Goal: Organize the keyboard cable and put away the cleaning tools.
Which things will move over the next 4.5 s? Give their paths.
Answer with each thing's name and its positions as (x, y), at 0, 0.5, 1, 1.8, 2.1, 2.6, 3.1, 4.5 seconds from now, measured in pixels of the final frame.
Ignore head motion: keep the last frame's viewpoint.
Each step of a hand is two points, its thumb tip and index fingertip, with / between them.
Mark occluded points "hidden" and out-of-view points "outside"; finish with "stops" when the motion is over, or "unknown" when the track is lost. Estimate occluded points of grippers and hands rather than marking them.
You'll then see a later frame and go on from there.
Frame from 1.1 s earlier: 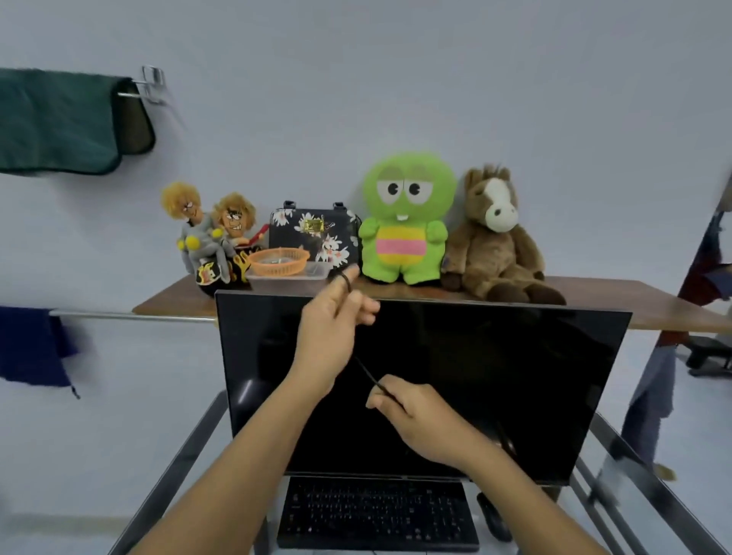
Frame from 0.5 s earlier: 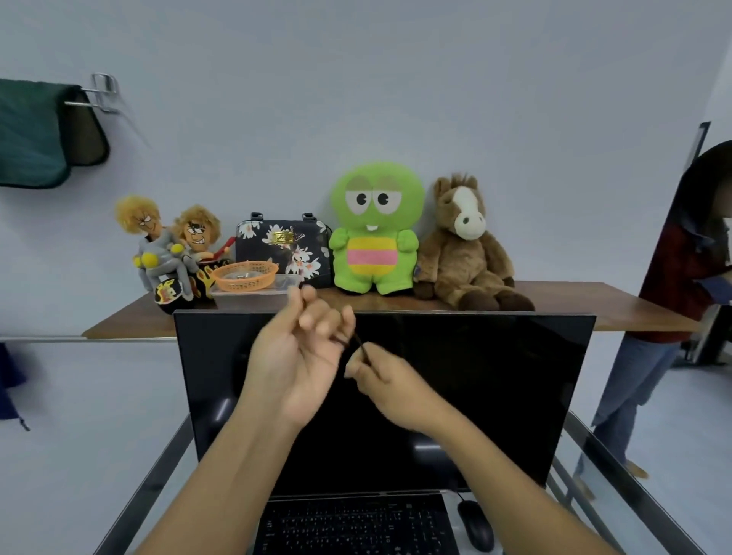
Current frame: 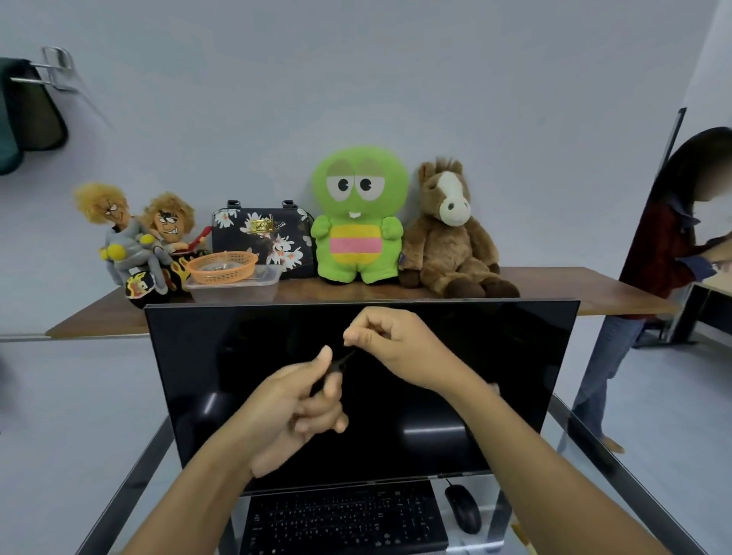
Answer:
black keyboard cable: (339, 363) hidden hidden (369, 506) (419, 534) (465, 547) (470, 554) (471, 553)
left hand: (331, 344)/(338, 393) (305, 341)/(316, 381) (303, 350)/(315, 390) (368, 496)/(365, 532) (413, 527)/(421, 551) (460, 553)/outside outside outside
right hand: (341, 326)/(348, 343) (310, 370)/(314, 371) (314, 366)/(311, 394) (381, 492)/(382, 509) (430, 518)/(429, 534) (480, 549)/outside outside/(473, 554) outside

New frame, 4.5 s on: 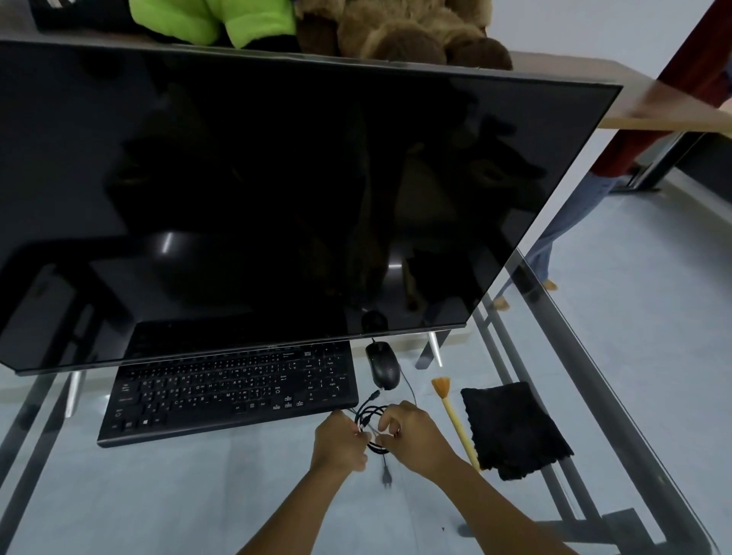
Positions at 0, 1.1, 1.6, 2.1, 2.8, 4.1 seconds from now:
black keyboard cable: (374, 427) (397, 416) (397, 416) (397, 416) hidden hidden
yellow cleaning brush: (456, 421) (456, 421) (470, 425) (468, 410) outside (567, 81)
black cleaning cloth: (514, 429) (514, 429) (505, 427) (507, 415) outside (618, 77)
left hand: (365, 436)/(356, 438) (394, 378)/(385, 382) (458, 403)/(447, 418) (464, 400)/(457, 413) (711, 70)/(684, 102) (541, 84)/(532, 99)
right hand: (379, 438)/(380, 428) (432, 382)/(431, 376) (521, 400)/(535, 385) (521, 388)/(526, 382) outside (601, 70)/(598, 89)

